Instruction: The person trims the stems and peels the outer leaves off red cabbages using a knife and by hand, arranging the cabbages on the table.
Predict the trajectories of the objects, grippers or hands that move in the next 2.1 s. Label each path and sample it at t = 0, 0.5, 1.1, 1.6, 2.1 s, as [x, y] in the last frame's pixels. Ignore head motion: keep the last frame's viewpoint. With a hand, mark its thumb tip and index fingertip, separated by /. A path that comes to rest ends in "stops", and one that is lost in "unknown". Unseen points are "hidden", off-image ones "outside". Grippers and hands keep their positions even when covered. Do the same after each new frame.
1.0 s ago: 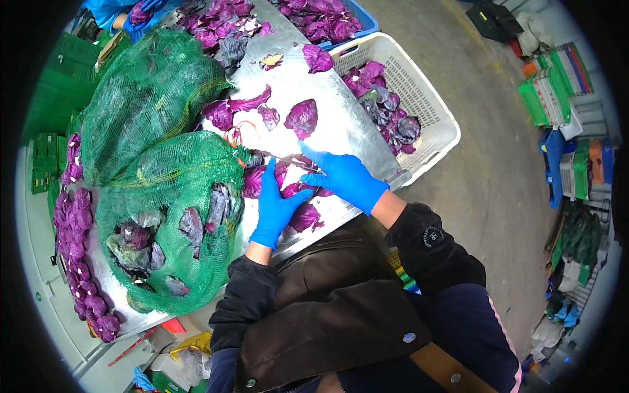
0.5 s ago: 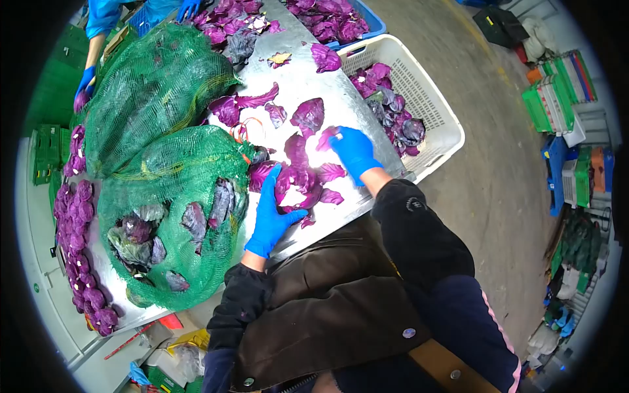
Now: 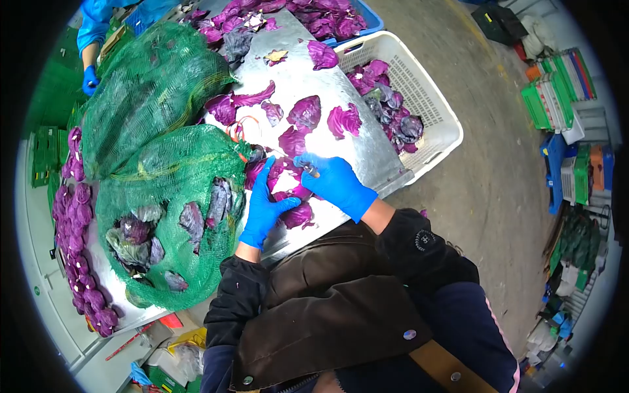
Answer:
knife: [307, 167] [301, 152] [344, 152] [307, 151] [289, 158]
left hand: [301, 204]/[273, 160] [303, 205]/[277, 161] [286, 209]/[269, 161] [301, 202]/[264, 171] [307, 188]/[266, 161]
right hand: [302, 176]/[306, 163] [296, 178]/[301, 157] [341, 168]/[330, 149] [304, 175]/[307, 159] [299, 177]/[298, 151]

